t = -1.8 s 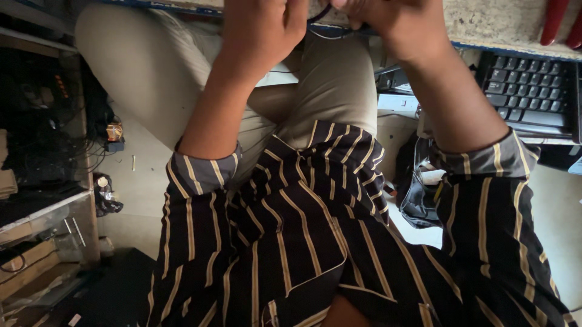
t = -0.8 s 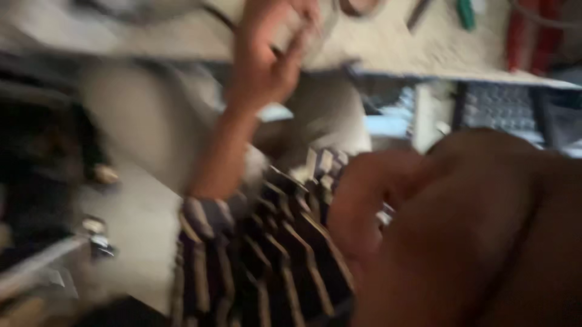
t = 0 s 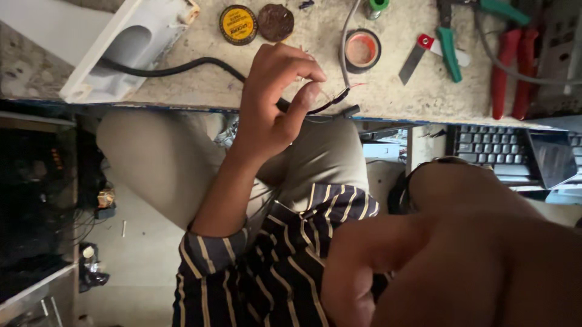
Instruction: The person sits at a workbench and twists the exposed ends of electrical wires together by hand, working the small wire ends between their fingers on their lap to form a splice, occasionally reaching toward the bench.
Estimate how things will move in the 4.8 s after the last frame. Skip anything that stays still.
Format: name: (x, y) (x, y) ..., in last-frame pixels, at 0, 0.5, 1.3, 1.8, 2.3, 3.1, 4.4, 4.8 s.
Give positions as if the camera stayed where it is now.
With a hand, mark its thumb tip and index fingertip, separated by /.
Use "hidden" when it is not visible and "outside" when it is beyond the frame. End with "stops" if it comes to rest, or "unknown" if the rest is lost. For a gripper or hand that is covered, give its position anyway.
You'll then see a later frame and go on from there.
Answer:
black power cord: (226, 66) (226, 66) (226, 66) (204, 59) (214, 57) (214, 59) (221, 61) (222, 61)
grey cable with stripped end: (344, 38) (344, 38) (344, 38) (347, 26) (343, 42) (353, 40) hidden hidden
left hand: (316, 85)/(316, 77) (272, 65)/(273, 56) (260, 78)/(257, 70) (284, 80)/(281, 71) (294, 83)/(292, 83) (291, 78)/(296, 64) (314, 83)/(312, 81) (311, 100)/(313, 82)
right hand: (427, 268)/(439, 276) (492, 180)/(464, 171) (349, 109)/(355, 66) (343, 103)/(342, 90) (347, 105)/(347, 90) (323, 92)/(333, 72) (325, 100)/(345, 81) (327, 99)/(342, 84)

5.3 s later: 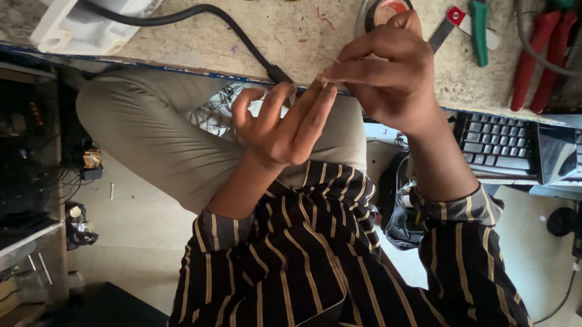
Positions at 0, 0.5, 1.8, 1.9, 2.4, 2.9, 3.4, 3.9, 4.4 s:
black power cord: (227, 18) (215, 9) (222, 22) (224, 24) (226, 25) (225, 25) (222, 22) stops
grey cable with stripped end: (358, 23) (357, 21) (355, 11) (356, 12) (354, 15) (355, 19) stops
left hand: (322, 94)/(330, 80) (295, 45)/(296, 39) (347, 57)/(344, 44) (347, 55)/(349, 44) (348, 65)/(361, 45) (343, 62)/(354, 41) (338, 62)/(356, 43) (346, 64)/(355, 39) (346, 52)/(348, 41)
right hand: (348, 75)/(336, 76) (352, 75)/(329, 79) (359, 58)/(386, 24) (363, 55)/(386, 24) (367, 53)/(386, 21) (368, 56)/(388, 28) (367, 56)/(381, 23) (362, 58)/(381, 21) (358, 58)/(384, 17)

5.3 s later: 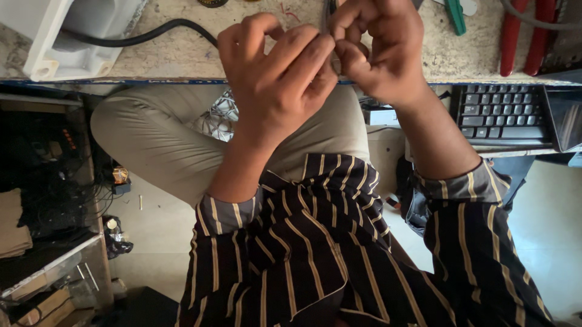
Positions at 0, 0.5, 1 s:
left hand: (315, 56)/(326, 35) (313, 47)/(309, 39) (313, 46)/(316, 31)
right hand: (341, 46)/(358, 17) (345, 36)/(345, 25) (331, 40)/(335, 29)

